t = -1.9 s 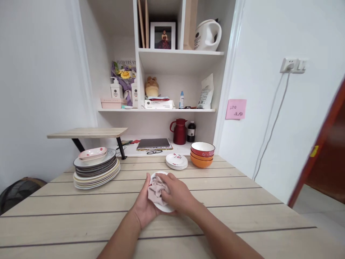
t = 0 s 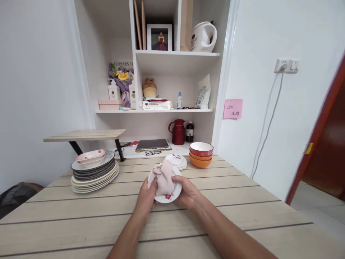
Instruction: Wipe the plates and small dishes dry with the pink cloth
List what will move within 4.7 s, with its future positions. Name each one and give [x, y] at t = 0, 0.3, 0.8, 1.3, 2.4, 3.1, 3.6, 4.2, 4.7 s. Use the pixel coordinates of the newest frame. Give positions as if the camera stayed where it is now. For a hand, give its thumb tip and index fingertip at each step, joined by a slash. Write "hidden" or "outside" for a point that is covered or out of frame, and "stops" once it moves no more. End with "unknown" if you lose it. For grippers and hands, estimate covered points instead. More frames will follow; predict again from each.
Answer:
pink cloth: [164, 178] [160, 180] [163, 179] [162, 185] [152, 184] [151, 187] [160, 183] [167, 178] [170, 192]
left hand: [159, 180]/[158, 177] [151, 177]/[141, 172] [165, 186]/[161, 174] [157, 191]/[160, 185] [157, 193]/[166, 181] [158, 193]/[165, 183] [161, 190]/[163, 170] [160, 182]/[155, 171] [166, 196]/[175, 190]
right hand: [169, 179]/[163, 174] [167, 179]/[161, 178] [170, 174]/[162, 174] [172, 173]/[161, 175] [174, 170]/[163, 174] [177, 169]/[165, 172] [170, 171]/[159, 176] [174, 169]/[165, 172] [173, 170]/[164, 175]

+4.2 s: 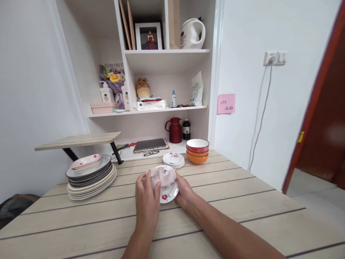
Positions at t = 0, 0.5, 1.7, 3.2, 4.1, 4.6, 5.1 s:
small white dish with red flowers: [163, 184] [161, 184] [157, 190] [162, 185] [159, 186] [163, 182] [166, 180]
pink cloth: [164, 178] [168, 191] [160, 186] [167, 191] [157, 188] [169, 187] [172, 183]
left hand: [157, 183]/[152, 172] [164, 196]/[173, 189] [159, 192]/[163, 173] [174, 195]/[175, 180] [159, 188]/[158, 175] [169, 190]/[158, 170] [165, 192]/[167, 181]
right hand: [172, 168]/[163, 172] [171, 169]/[161, 175] [166, 172]/[156, 176] [169, 169]/[161, 176] [169, 170]/[158, 174] [175, 168]/[162, 171] [176, 167]/[164, 171]

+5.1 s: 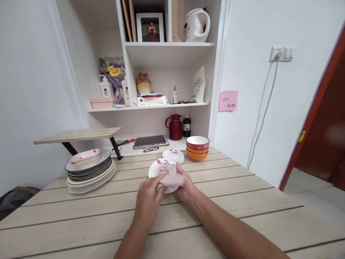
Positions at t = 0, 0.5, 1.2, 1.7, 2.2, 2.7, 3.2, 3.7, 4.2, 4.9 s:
small white dish with red flowers: [164, 176] [159, 183] [162, 180] [165, 178] [161, 184] [162, 185] [160, 184] [161, 185] [160, 184] [157, 190]
pink cloth: [170, 178] [163, 181] [171, 187] [175, 189] [163, 180] [156, 177] [161, 181] [164, 182] [155, 180] [156, 178]
left hand: [163, 187]/[166, 176] [156, 185]/[155, 167] [163, 193]/[163, 167] [165, 196]/[172, 178] [154, 184]/[153, 164] [145, 184]/[158, 173] [165, 188]/[167, 177] [162, 187]/[163, 174] [155, 182]/[156, 175] [156, 181]/[158, 176]
right hand: [175, 163]/[163, 166] [166, 167]/[158, 170] [172, 166]/[160, 169] [175, 164]/[163, 169] [167, 168]/[160, 172] [167, 168]/[159, 172] [167, 168]/[161, 172] [169, 166]/[159, 173] [167, 168]/[158, 172] [163, 169]/[154, 176]

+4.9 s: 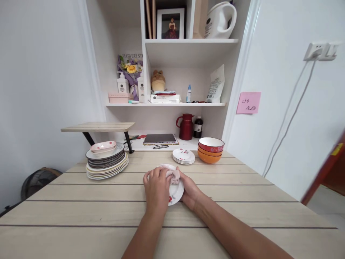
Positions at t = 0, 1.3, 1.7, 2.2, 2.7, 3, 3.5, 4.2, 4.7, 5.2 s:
small white dish with red flowers: [168, 186] [179, 178] [177, 184] [171, 182] [172, 180] [173, 180] [168, 178] [167, 179] [174, 182] [168, 180]
pink cloth: [168, 174] [177, 169] [173, 174] [168, 177] [173, 170] [170, 179] [176, 179] [171, 177] [171, 171] [165, 182]
left hand: [168, 177]/[170, 172] [168, 162]/[182, 161] [165, 170]/[180, 167] [160, 171]/[173, 169] [161, 171]/[172, 166] [161, 171]/[174, 167] [157, 172]/[168, 166] [155, 173]/[166, 167] [161, 172]/[173, 167] [154, 172]/[166, 168]
right hand: [175, 166]/[165, 172] [181, 168]/[184, 164] [180, 171]/[180, 158] [172, 176]/[166, 172] [175, 179]/[172, 172] [172, 188]/[166, 179] [178, 185]/[173, 180] [181, 185]/[167, 180] [176, 178]/[167, 166] [171, 192]/[159, 177]

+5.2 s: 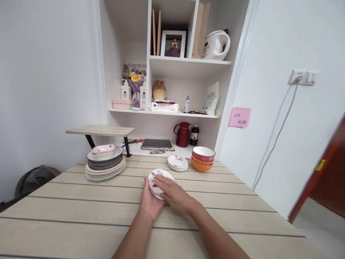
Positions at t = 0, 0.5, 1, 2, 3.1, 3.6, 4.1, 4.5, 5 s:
small white dish with red flowers: [162, 184] [161, 184] [168, 190] [159, 184] [161, 183] [158, 185] [159, 184] [170, 191] [170, 192]
pink cloth: [158, 186] [164, 180] [163, 180] [163, 183] [153, 188] [162, 183] [159, 185] [170, 174] [167, 176]
left hand: [150, 176]/[161, 173] [152, 176]/[160, 172] [159, 176]/[171, 175] [146, 177]/[157, 171] [149, 176]/[159, 174] [151, 176]/[159, 172] [151, 177]/[160, 173] [164, 179]/[173, 176] [163, 178]/[173, 177]
right hand: [163, 195]/[153, 181] [169, 189]/[161, 175] [165, 182]/[160, 173] [168, 188]/[161, 177] [157, 196]/[147, 184] [168, 189]/[160, 178] [164, 192]/[154, 181] [176, 179]/[170, 165] [171, 180]/[166, 174]

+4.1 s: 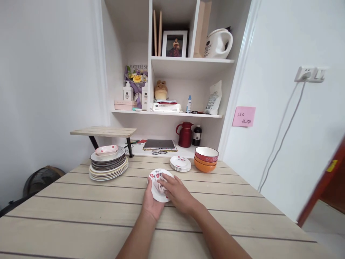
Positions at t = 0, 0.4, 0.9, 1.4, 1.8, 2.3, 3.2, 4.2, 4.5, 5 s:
small white dish with red flowers: [162, 185] [173, 192] [172, 193] [155, 185] [169, 189] [165, 189] [163, 189] [166, 189] stops
pink cloth: [162, 186] [172, 174] [169, 177] [164, 192] [173, 179] [161, 191] [157, 189] [165, 182] [166, 183] [170, 179]
left hand: [153, 178]/[162, 174] [167, 180]/[175, 177] [166, 179]/[175, 178] [144, 178]/[156, 174] [162, 178]/[172, 176] [151, 179]/[165, 177] [151, 180]/[162, 177] [164, 182]/[167, 177] [164, 182]/[167, 177] [161, 178]/[168, 175]
right hand: [166, 194]/[156, 182] [179, 180]/[172, 166] [174, 181]/[168, 175] [168, 198]/[160, 198] [178, 183]/[169, 174] [167, 199]/[154, 193] [165, 200]/[153, 189] [170, 191]/[169, 166] [176, 178]/[174, 174] [182, 183]/[175, 176]

